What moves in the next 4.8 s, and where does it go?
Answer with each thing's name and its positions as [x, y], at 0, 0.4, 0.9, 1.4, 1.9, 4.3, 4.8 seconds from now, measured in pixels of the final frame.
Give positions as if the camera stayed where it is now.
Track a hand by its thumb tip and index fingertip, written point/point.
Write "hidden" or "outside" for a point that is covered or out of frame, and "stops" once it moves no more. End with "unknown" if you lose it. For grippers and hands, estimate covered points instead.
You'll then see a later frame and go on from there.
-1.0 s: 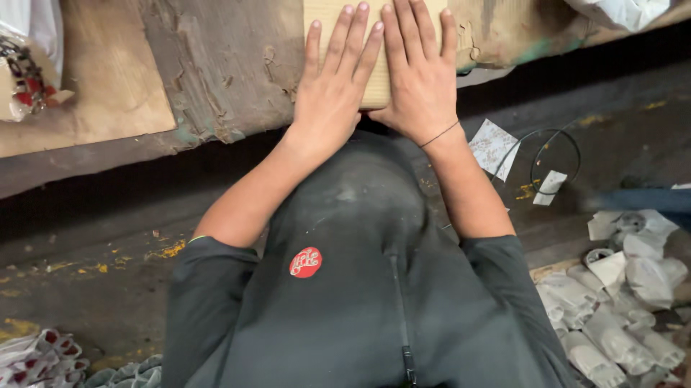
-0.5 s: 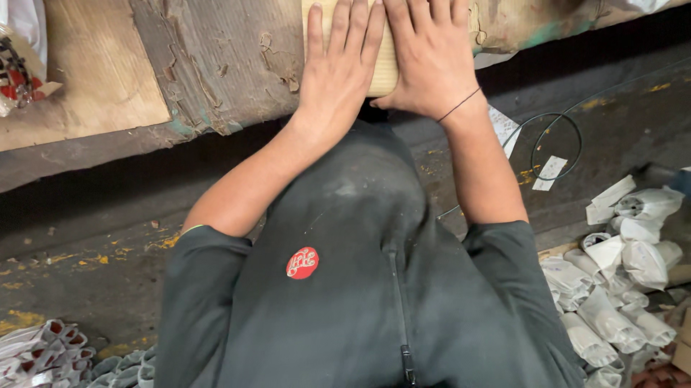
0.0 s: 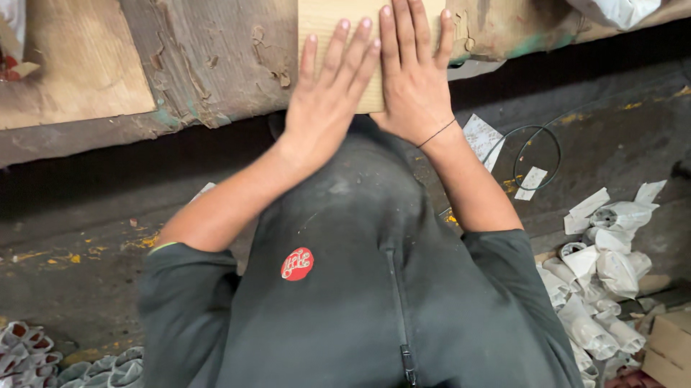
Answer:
tan corrugated cardboard sheet: [371, 52] [370, 68] [367, 62] [364, 56] [368, 51] stops
left hand: [349, 91]/[368, 42] [355, 118]/[369, 55] unknown
right hand: [363, 93]/[391, 10] [352, 124]/[385, 39] unknown

